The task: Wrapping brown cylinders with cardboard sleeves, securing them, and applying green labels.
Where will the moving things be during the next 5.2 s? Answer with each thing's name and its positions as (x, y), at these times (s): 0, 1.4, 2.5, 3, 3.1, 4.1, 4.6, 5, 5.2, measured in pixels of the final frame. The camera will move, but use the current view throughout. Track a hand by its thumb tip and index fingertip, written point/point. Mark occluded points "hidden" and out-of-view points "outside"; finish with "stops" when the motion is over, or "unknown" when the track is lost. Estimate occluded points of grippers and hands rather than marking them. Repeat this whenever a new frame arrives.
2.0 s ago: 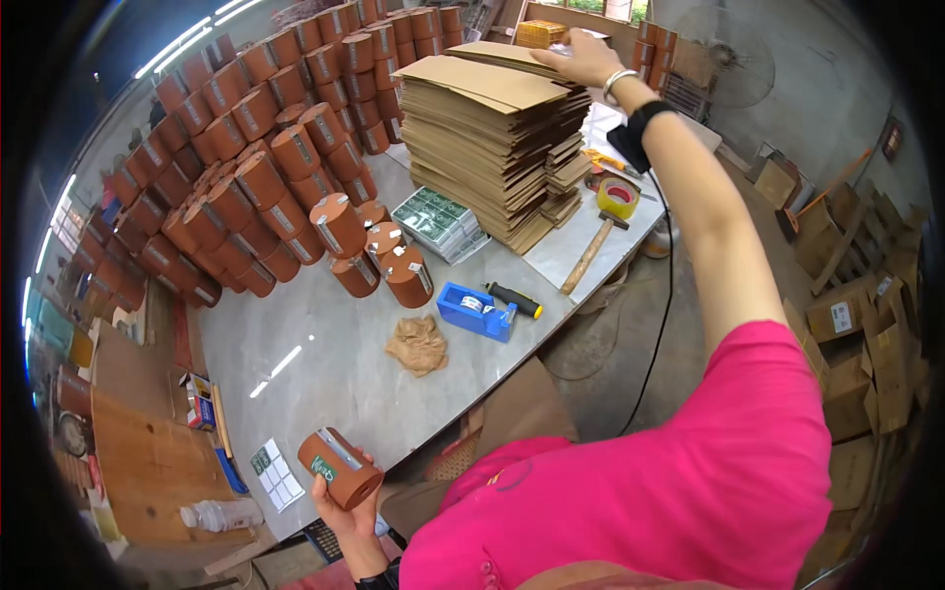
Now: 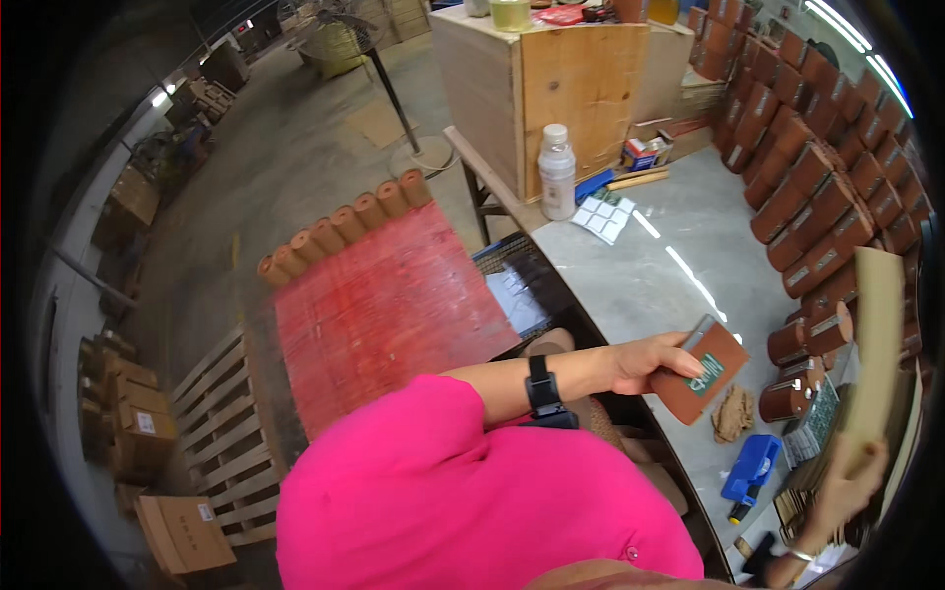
brown cylinder with metal legs and green label: (698, 370) (693, 348) (680, 351) (677, 350) (677, 344) (696, 362) stops
cardboard sleeve sheet: (874, 354) (656, 392) (714, 321) (714, 321) (714, 321) (666, 389) (669, 388) stops
left hand: (693, 365)/(716, 351) (676, 379)/(706, 322) (661, 384)/(675, 324) (661, 384)/(676, 325) (659, 384)/(677, 325) (677, 380)/(706, 336) (683, 375)/(705, 337) stops
right hand: (817, 434)/(847, 426) (644, 421)/(673, 393) (664, 375)/(691, 354) (659, 368)/(682, 343) (663, 356)/(688, 329) (650, 429)/(664, 404) (650, 428)/(664, 404) (658, 427)/(669, 405) (668, 419)/(677, 406)

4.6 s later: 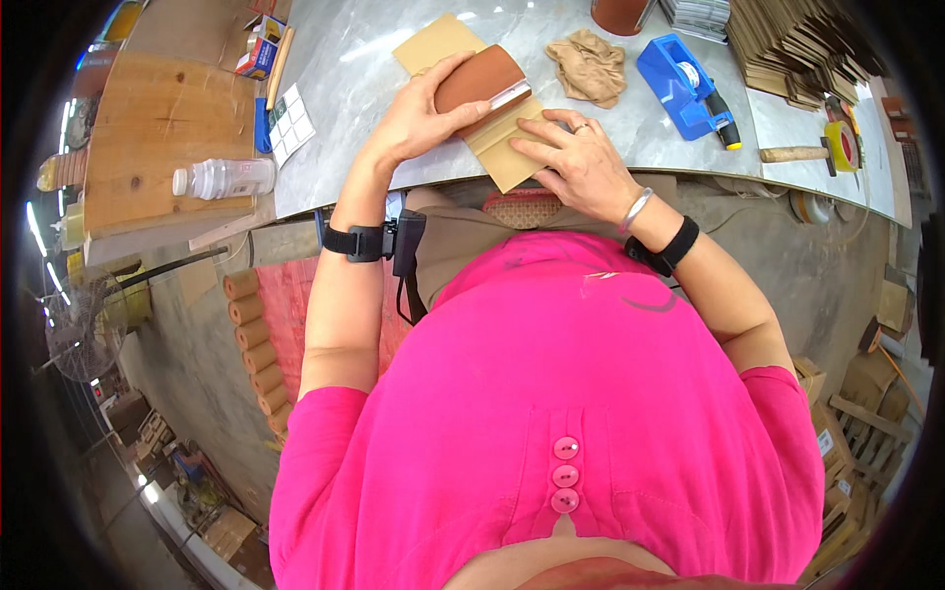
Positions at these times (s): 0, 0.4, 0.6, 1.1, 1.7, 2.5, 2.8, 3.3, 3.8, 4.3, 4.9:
brown cylinder with metal legs and green label: (481, 86) (480, 81) (479, 80) (477, 78) (476, 71) (482, 86) hidden hidden hidden (496, 93) (500, 99)
cardboard sleeve sheet: (495, 136) (493, 132) (492, 130) (476, 108) (483, 97) (468, 117) (444, 84) (458, 59) (491, 104) (496, 127) (499, 133)
left hand: (490, 109)/(468, 57) (490, 103)/(468, 55) (488, 101)/(468, 55) (470, 75)/(476, 53) (478, 95)/(467, 61) (464, 93)/(468, 83) (413, 75)/(420, 72) (431, 89)/(445, 87) (501, 104)/(494, 81) (533, 143)/(478, 81) (530, 140)/(480, 84)
right hand: (542, 171)/(519, 144) (546, 161)/(525, 137) (542, 148)/(530, 130) (506, 87)/(515, 78) (487, 76)/(499, 54) (482, 147)/(480, 93) (467, 126)/(448, 67) (413, 74)/(454, 53) (470, 64)/(482, 70) (485, 149)/(502, 72) (491, 152)/(508, 71)

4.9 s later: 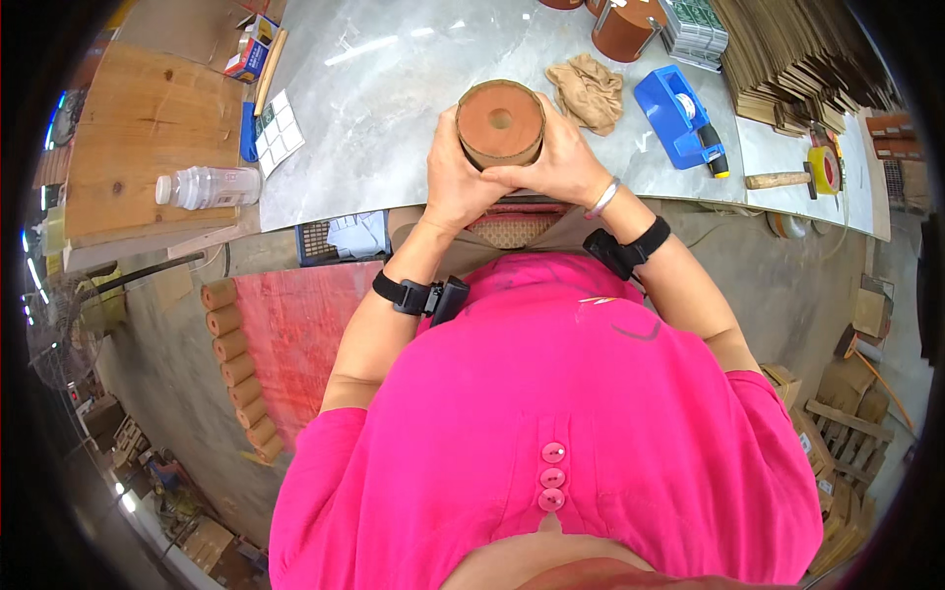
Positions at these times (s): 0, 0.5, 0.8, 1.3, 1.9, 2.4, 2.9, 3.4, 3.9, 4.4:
cardboard sleeve sheet: (499, 158) (506, 139) (484, 147) (481, 150) (484, 150) (485, 147) (492, 140) (585, 97) (664, 92) (663, 93)
left hand: (526, 163)/(480, 104) (483, 161)/(495, 106) (425, 112)/(430, 112) (430, 140)/(431, 142) (433, 143)/(436, 142) (431, 149)/(436, 158) (496, 149)/(475, 133) (593, 101)/(588, 78) (677, 102)/(663, 73) (680, 106)/(665, 71)
right hand: (489, 175)/(509, 93) (501, 146)/(521, 106) (505, 164)/(532, 132) (510, 159)/(530, 141) (515, 136)/(533, 135) (509, 132)/(509, 120) (517, 171)/(540, 127) (684, 134)/(694, 126) (678, 117)/(673, 128) (702, 160)/(692, 172)

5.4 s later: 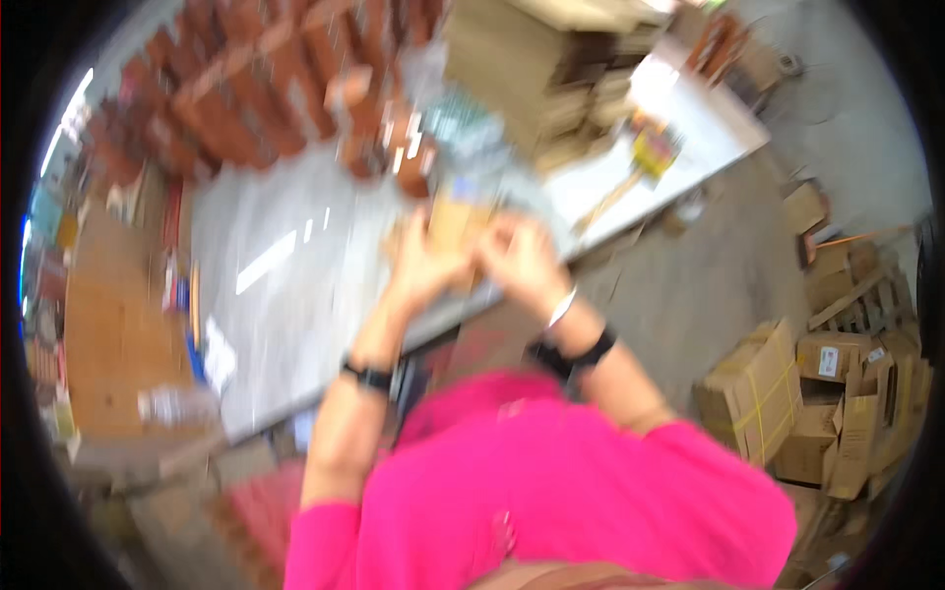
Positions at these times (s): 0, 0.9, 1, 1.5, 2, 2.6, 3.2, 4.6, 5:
brown cylinder with metal legs and green label: hidden (366, 272) (360, 281) (334, 320) (321, 308) (277, 500) (301, 502) (248, 513) (244, 506)
cardboard sleeve sheet: (458, 229) (377, 310) (371, 313) (336, 339) (317, 319) (290, 496) (297, 515) (255, 512) (250, 505)
left hand: (475, 253)/(437, 208) (352, 308)/(372, 274) (339, 309)/(368, 282) (306, 316)/(337, 288) (333, 363)/(315, 350) (298, 490)/(276, 498) (283, 522)/(291, 511) (245, 495)/(252, 519) (246, 488)/(251, 519)
right hand: (472, 240)/(487, 244) (368, 313)/(379, 268) (362, 311)/(384, 281) (335, 341)/(326, 271) (332, 342)/(306, 273) (284, 422)/(246, 396) (302, 400)/(286, 393) (304, 397)/(291, 383) (309, 399)/(294, 388)

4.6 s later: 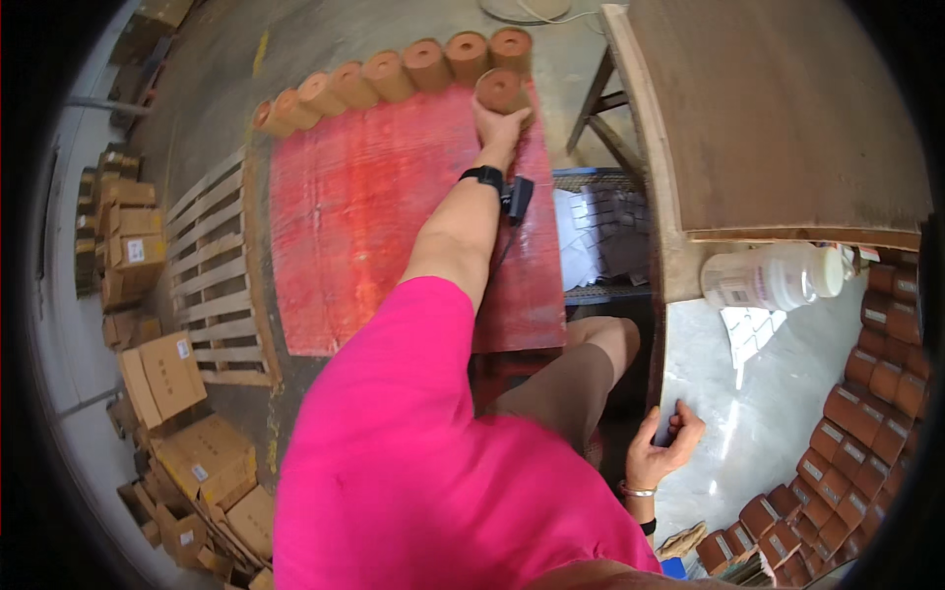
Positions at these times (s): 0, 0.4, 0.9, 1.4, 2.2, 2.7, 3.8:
brown cylinder with metal legs: (779, 542) (779, 542) (779, 542) (779, 542) (786, 523) (695, 520) (690, 510)
crumpled tan rag: (682, 540) (682, 540) (682, 540) (682, 540) (673, 538) (676, 525) (656, 566)
left hand: (531, 105)/(488, 89) (538, 104)/(488, 87) (513, 103)/(513, 109) (698, 448)/(715, 422) (771, 537)/(815, 500) (674, 524)/(725, 499) (664, 519)/(716, 493)
right hand: (659, 411)/(680, 404) (654, 415)/(675, 408) (637, 404)/(662, 398) (668, 432)/(693, 428) (659, 523)/(681, 526) (667, 520)/(683, 519) (642, 558)/(654, 557)

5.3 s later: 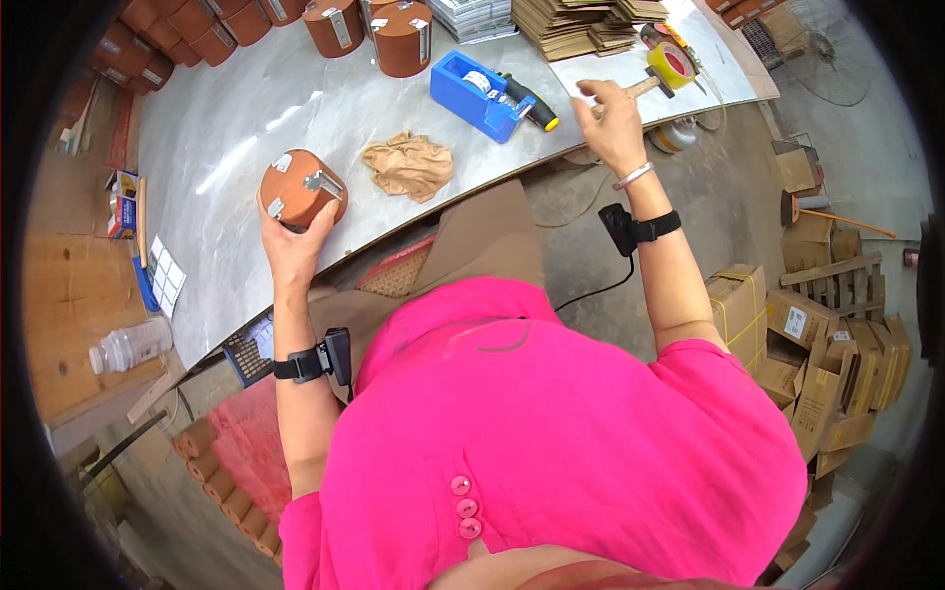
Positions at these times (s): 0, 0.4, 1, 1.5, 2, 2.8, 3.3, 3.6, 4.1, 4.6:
black and yellow screwdriver: (530, 103) (575, 73) (284, 161) (275, 167) (245, 190) (274, 134) (585, 66) (565, 84) (548, 101) (548, 101)
left hand: (332, 204)/(283, 174) (344, 195)/(288, 163) (348, 192)/(288, 159) (347, 192)/(290, 160) (348, 193)/(290, 160) (348, 192)/(287, 161) (336, 197)/(324, 161) (334, 202)/(296, 177) (328, 203)/(284, 183) (323, 204)/(297, 175)
right hand: (566, 101)/(571, 86) (580, 74)/(591, 60) (337, 120)/(319, 91) (333, 124)/(312, 96) (282, 131)/(259, 108) (315, 100)/(327, 57) (592, 55)/(610, 59) (571, 85)/(592, 85) (579, 77)/(592, 66) (455, 158)/(452, 143)

